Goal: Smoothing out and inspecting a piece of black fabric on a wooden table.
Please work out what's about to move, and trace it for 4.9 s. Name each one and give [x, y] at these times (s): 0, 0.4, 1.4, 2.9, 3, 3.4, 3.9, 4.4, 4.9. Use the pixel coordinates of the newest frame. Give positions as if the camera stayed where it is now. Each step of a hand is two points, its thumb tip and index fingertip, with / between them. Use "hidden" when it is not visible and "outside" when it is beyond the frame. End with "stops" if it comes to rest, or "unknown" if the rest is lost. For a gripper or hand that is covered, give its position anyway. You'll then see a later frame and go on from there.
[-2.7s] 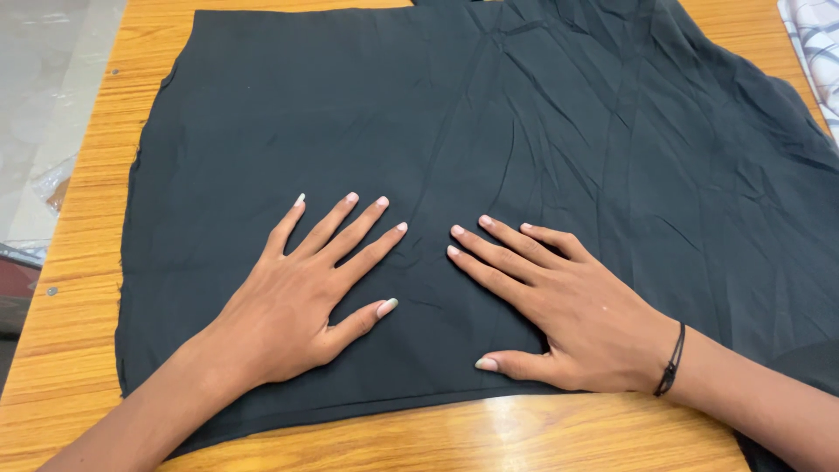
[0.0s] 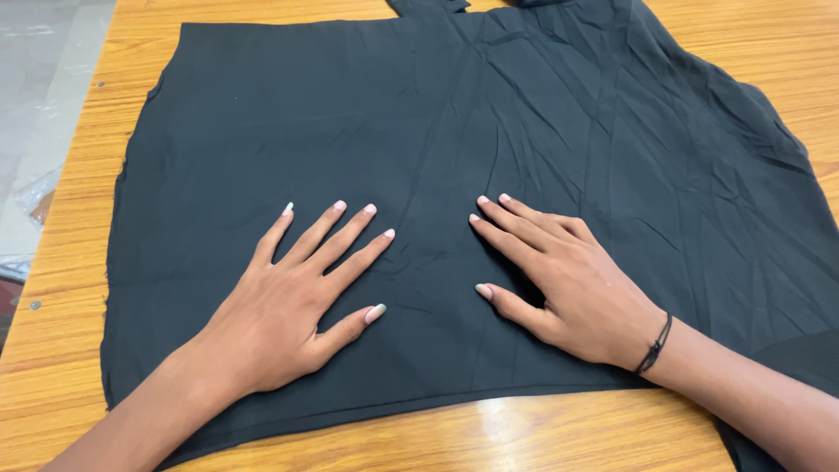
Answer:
black long-sleeved shirt: [443, 186] [443, 186] [443, 186] [451, 150] stops
left hand: [374, 312]/[385, 232] [374, 311]/[385, 231] [374, 310]/[390, 230] [263, 219]/[266, 166] [263, 219]/[269, 166] [265, 219]/[268, 169] [510, 279]/[512, 210] [298, 291]/[292, 217] [247, 306]/[242, 234]
right hand: [488, 294]/[477, 218] [488, 289]/[479, 212] [734, 214]/[742, 159] [697, 195]/[718, 133] [686, 257]/[691, 189] [724, 261]/[739, 202] [721, 247]/[736, 185] stops

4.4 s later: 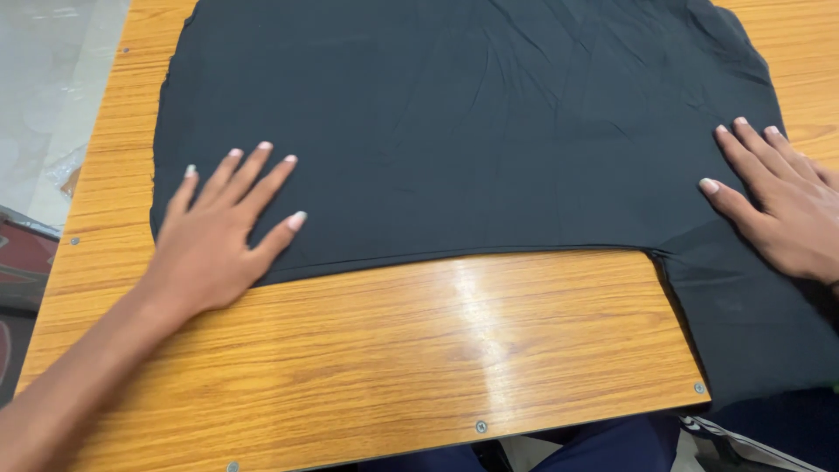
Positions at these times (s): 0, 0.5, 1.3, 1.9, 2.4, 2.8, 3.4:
black long-sleeved shirt: [439, 83] [439, 83] [439, 83] [439, 83] [424, 146] [427, 190] [442, 200]
left hand: [302, 225]/[296, 159] [257, 239]/[251, 174] [227, 306]/[207, 228] [429, 157]/[422, 100] [267, 183]/[251, 123] [340, 151]/[321, 94] [372, 73]/[353, 24]
right hand: [708, 189]/[727, 130] [708, 192]/[725, 132] [717, 264]/[745, 194] [525, 171]/[528, 104] [659, 188]/[671, 122] [621, 125]/[629, 78] [582, 73]/[578, 32]

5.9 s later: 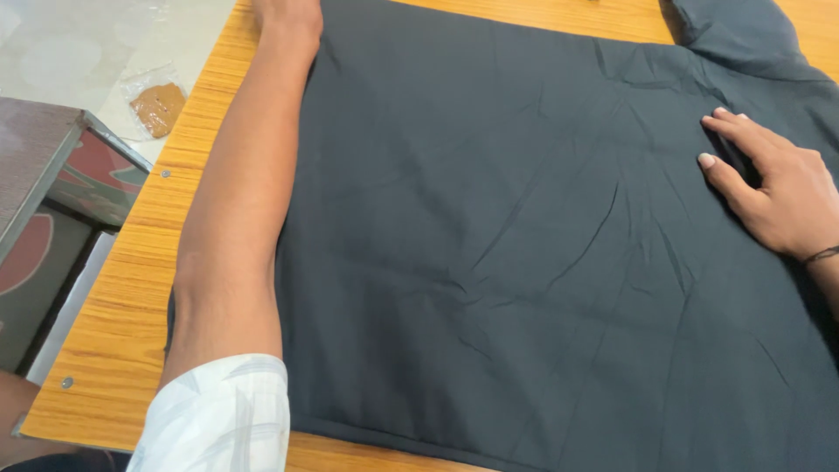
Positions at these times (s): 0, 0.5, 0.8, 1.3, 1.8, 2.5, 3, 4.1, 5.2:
right hand: [704, 166]/[708, 123] [707, 167]/[711, 124] [706, 167]/[710, 121] [693, 175]/[700, 120] [742, 164]/[766, 115] [742, 163]/[772, 117] [687, 164]/[700, 117] [687, 134]/[701, 90] [735, 126]/[734, 95]

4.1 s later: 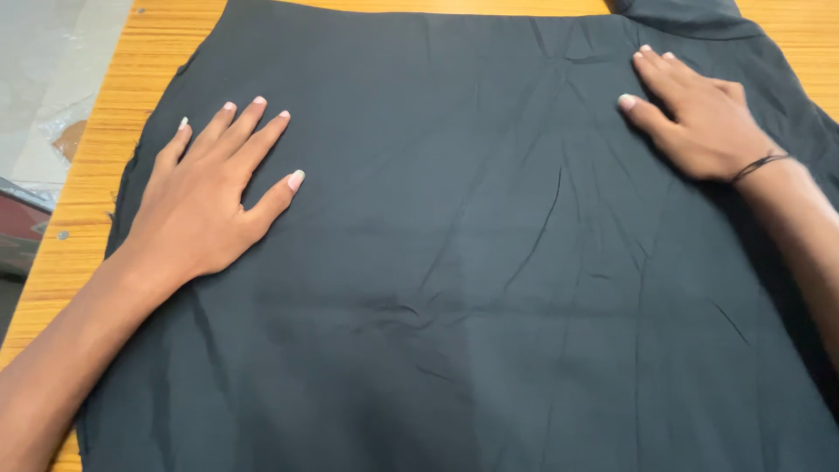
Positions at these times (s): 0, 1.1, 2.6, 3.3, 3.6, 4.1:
black long-sleeved shirt: [480, 223] [480, 223] [480, 223] [480, 223] [480, 223] [477, 195]
left hand: [290, 181]/[277, 110] [292, 179]/[281, 107] [379, 292]/[405, 200] [288, 174]/[280, 109] [282, 168]/[271, 103] [278, 157]/[263, 89]
right hand: [633, 104]/[644, 55] [680, 91]/[676, 57] [592, 182]/[564, 121] [696, 104]/[697, 52] [726, 117]/[717, 87] [745, 151]/[749, 102]

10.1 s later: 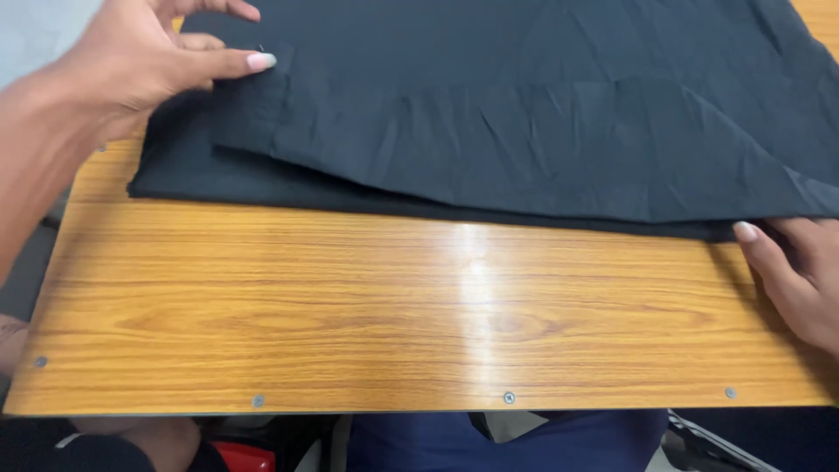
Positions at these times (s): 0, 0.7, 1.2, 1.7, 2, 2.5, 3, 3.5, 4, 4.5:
black long-sleeved shirt: [482, 94] [496, 91] [491, 78] [479, 54] stops
left hand: [262, 79]/[256, 29] [264, 114]/[252, 58] [385, 140]/[404, 82] [362, 139]/[367, 67] [340, 135]/[336, 63] [364, 145]/[361, 72] [364, 146]/[364, 76] [359, 150]/[360, 76] [358, 152]/[359, 81] [429, 147]/[430, 78]
right hand: [733, 232]/[733, 236] [760, 260]/[748, 234] [636, 147]/[637, 72] [671, 153]/[684, 77] [672, 155]/[684, 78] [668, 149]/[680, 73] [591, 112]/[606, 30] [572, 156]/[575, 81] [660, 152]/[663, 91] [649, 151]/[653, 86]

